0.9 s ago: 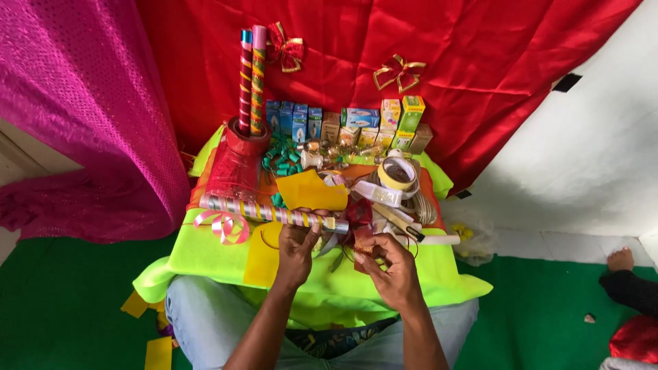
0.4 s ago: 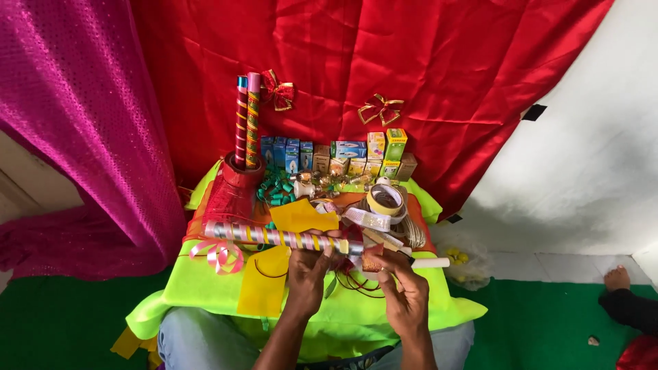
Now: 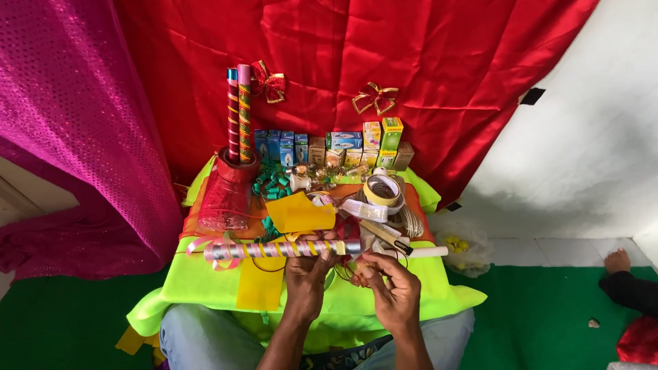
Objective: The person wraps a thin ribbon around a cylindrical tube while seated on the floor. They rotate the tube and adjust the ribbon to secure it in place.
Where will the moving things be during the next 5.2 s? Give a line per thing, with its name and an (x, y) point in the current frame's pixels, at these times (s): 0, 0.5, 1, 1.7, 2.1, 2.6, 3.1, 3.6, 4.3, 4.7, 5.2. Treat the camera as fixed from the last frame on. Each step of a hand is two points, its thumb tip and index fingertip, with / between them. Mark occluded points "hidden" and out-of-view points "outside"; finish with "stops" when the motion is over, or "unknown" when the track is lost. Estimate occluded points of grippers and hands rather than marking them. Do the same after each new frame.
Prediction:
silver-pink tube with yellow spiral stripe: (284, 250) (284, 265) (288, 271) (293, 278) (294, 277) (301, 271) (303, 272) (314, 264) (308, 281) stops
red and gold glitter ribbon piece: (360, 273) (350, 263) (354, 267) (358, 274) (357, 278) stops
left hand: (330, 251)/(323, 241) (333, 255)/(322, 250) (337, 261)/(323, 254) (341, 268)/(330, 257) (343, 269)/(332, 258) (345, 268)/(336, 256) (345, 271)/(336, 254) (354, 300)/(353, 293) (349, 274)/(353, 254) (346, 270)/(346, 247) (346, 273)/(342, 255)
right hand: (365, 271)/(363, 258) (355, 278)/(349, 266) (358, 272)/(354, 262) (361, 270)/(366, 255) (360, 269)/(368, 248) (360, 267)/(365, 258) (360, 269)/(365, 261) (361, 269)/(368, 266) (360, 273)/(366, 262) (361, 269)/(370, 259) (361, 270)/(366, 269)

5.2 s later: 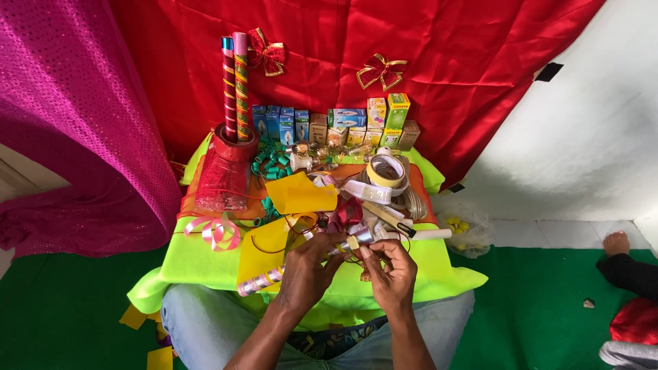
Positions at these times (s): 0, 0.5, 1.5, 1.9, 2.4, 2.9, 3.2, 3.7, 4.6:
silver-pink tube with yellow spiral stripe: (306, 262) (306, 267) (309, 268) (310, 269) (312, 271) (315, 275) (317, 276) stops
red and gold glitter ribbon piece: (362, 264) (360, 259) stops
left hand: (347, 256)/(344, 238) (345, 256)/(342, 238) (348, 256)/(342, 240) (349, 260)/(345, 238) (351, 260)/(350, 236) (351, 258)/(350, 235) (351, 258)/(355, 236) (355, 262)/(356, 247) (357, 262)/(354, 244)

